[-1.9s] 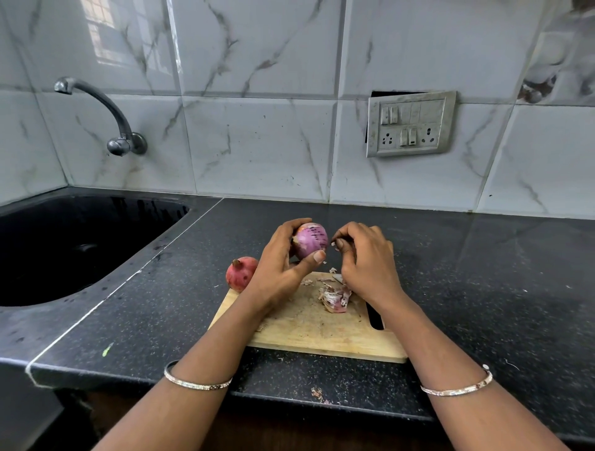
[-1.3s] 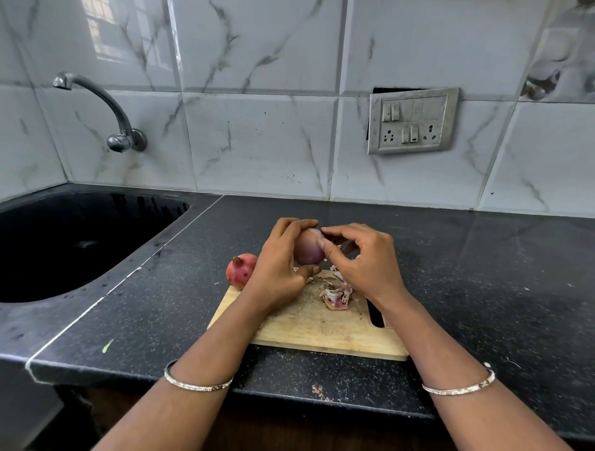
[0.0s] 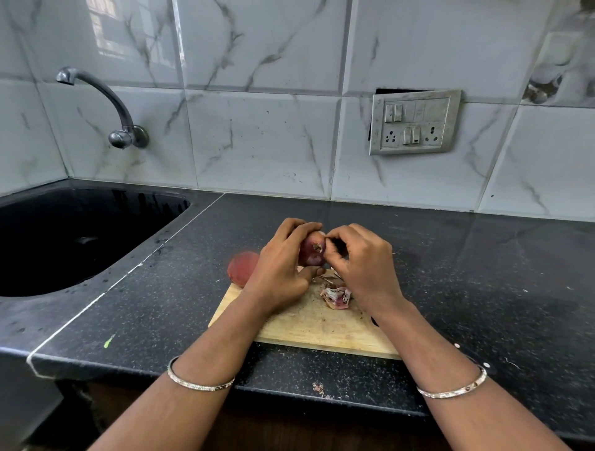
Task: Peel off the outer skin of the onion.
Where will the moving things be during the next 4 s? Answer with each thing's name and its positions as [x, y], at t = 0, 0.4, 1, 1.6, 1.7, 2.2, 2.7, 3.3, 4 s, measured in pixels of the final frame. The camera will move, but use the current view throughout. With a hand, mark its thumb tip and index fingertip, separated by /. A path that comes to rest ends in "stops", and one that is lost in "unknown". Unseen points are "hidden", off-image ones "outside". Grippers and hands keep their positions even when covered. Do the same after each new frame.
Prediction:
right hand: [331, 239]/[332, 240] [346, 237]/[345, 238] [328, 236]/[328, 232] [334, 238]/[330, 238] [334, 238]/[329, 233] [329, 242]/[326, 240] [337, 237]/[334, 235] [330, 239]/[329, 237] [341, 234]/[341, 235]

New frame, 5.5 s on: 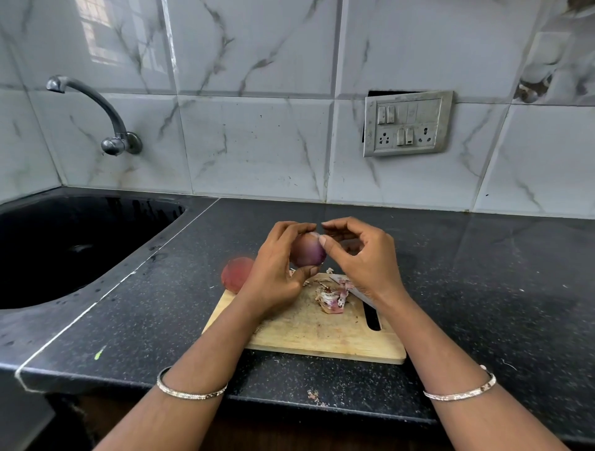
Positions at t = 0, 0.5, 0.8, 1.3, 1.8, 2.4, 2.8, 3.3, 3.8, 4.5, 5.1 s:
left hand: [316, 267]/[311, 224] [316, 271]/[310, 228] [314, 275]/[312, 231] [317, 269]/[307, 225] [320, 267]/[307, 224] [318, 266]/[307, 224] [315, 278]/[317, 236] [310, 278]/[316, 238] [317, 275]/[315, 234] [316, 267]/[306, 228] [312, 270]/[305, 231]
right hand: [323, 238]/[325, 229] [323, 242]/[325, 235] [324, 244]/[322, 239] [329, 233]/[327, 237] [357, 238]/[342, 244] [323, 239]/[320, 230] [327, 243]/[319, 238] [327, 245]/[318, 240] [327, 241]/[326, 241] [330, 235]/[327, 237] [322, 241]/[320, 239]

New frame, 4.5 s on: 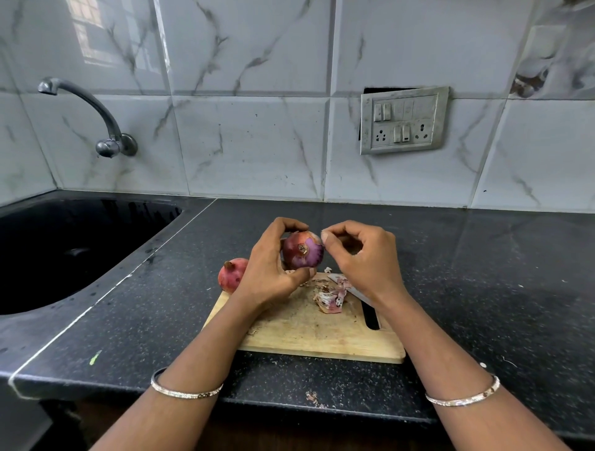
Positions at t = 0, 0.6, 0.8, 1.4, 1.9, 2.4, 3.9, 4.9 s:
right hand: [327, 234]/[324, 236] [318, 241]/[317, 238] [321, 242]/[318, 241] [320, 236]/[322, 233] [349, 232]/[338, 236] [334, 232]/[325, 229] [335, 233]/[332, 235] [340, 242]/[335, 241]

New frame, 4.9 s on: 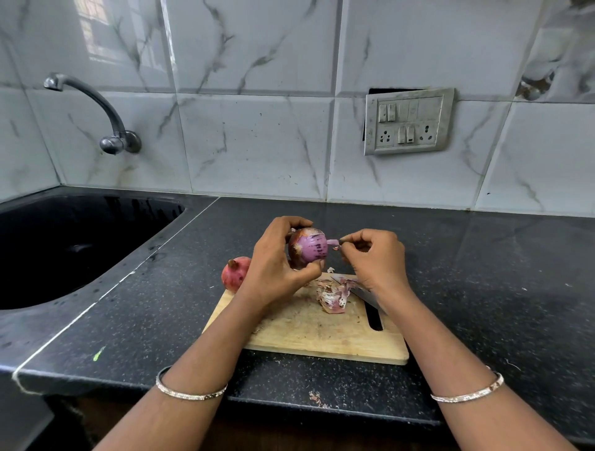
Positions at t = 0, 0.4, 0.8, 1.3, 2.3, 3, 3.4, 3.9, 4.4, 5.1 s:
left hand: [320, 261]/[308, 225] [318, 261]/[308, 226] [321, 263]/[312, 226] [323, 268]/[317, 230] [319, 273]/[315, 233] [323, 271]/[319, 230] [324, 273]/[321, 231] [325, 273]/[322, 233] [322, 269]/[316, 231] [321, 267]/[315, 228]
right hand: [344, 243]/[338, 241] [331, 243]/[320, 234] [335, 242]/[330, 240] [340, 250]/[328, 251] [326, 240]/[322, 239] [342, 240]/[342, 242] [342, 243]/[343, 246] [344, 251]/[343, 254] [348, 233]/[329, 243] [330, 249]/[324, 247]

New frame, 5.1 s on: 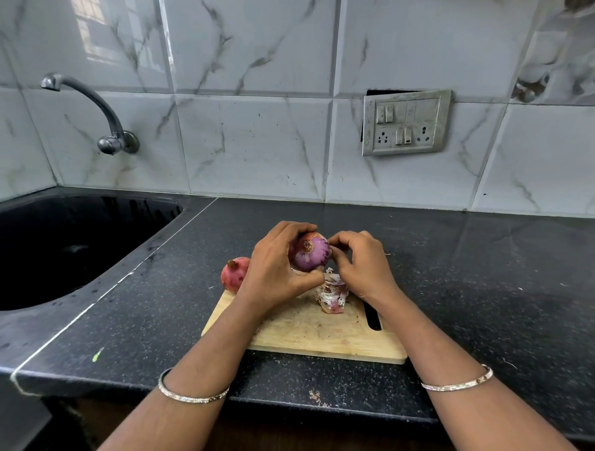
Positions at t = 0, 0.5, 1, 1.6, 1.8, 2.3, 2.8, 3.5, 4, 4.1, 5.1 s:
right hand: [329, 249]/[323, 247] [334, 240]/[328, 245] [322, 240]/[322, 237] [323, 243]/[321, 238] [323, 245]/[321, 239] [332, 244]/[335, 244] [340, 254]/[333, 249] [328, 241]/[323, 235] [334, 239]/[322, 237] [328, 238]/[321, 238] [329, 241]/[323, 242]

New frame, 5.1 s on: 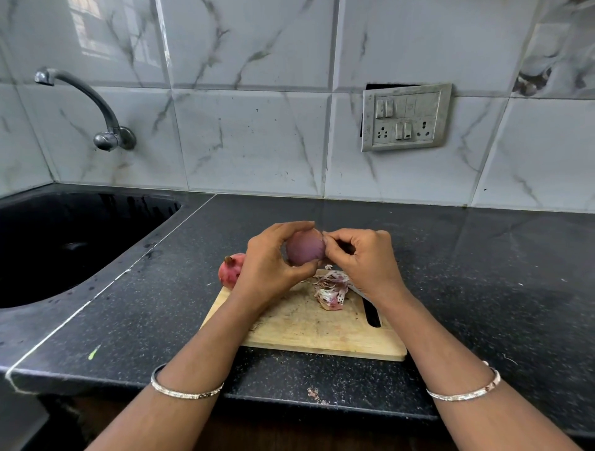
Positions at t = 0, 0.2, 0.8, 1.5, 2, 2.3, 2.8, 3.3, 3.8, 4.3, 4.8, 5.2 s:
partly peeled purple onion: [306, 246] [307, 246] [307, 245] [302, 242] [299, 241] [300, 242] [298, 241] [299, 242] [304, 243] [309, 244] [298, 234] [300, 238]
left hand: [317, 262]/[311, 223] [318, 261]/[312, 223] [319, 261]/[313, 223] [313, 258]/[308, 221] [310, 256]/[304, 220] [311, 258]/[306, 222] [309, 255]/[301, 218] [310, 258]/[303, 220] [315, 259]/[308, 222] [320, 259]/[313, 222] [309, 249]/[296, 214] [313, 253]/[302, 219]
right hand: [328, 238]/[322, 238] [331, 236]/[324, 237] [332, 238]/[331, 240] [326, 243]/[324, 239] [322, 239]/[320, 236] [323, 239]/[321, 239] [322, 241]/[321, 236] [322, 243]/[320, 241] [330, 243]/[328, 243] [332, 246]/[333, 250] [313, 270]/[325, 272] [324, 259]/[328, 256]

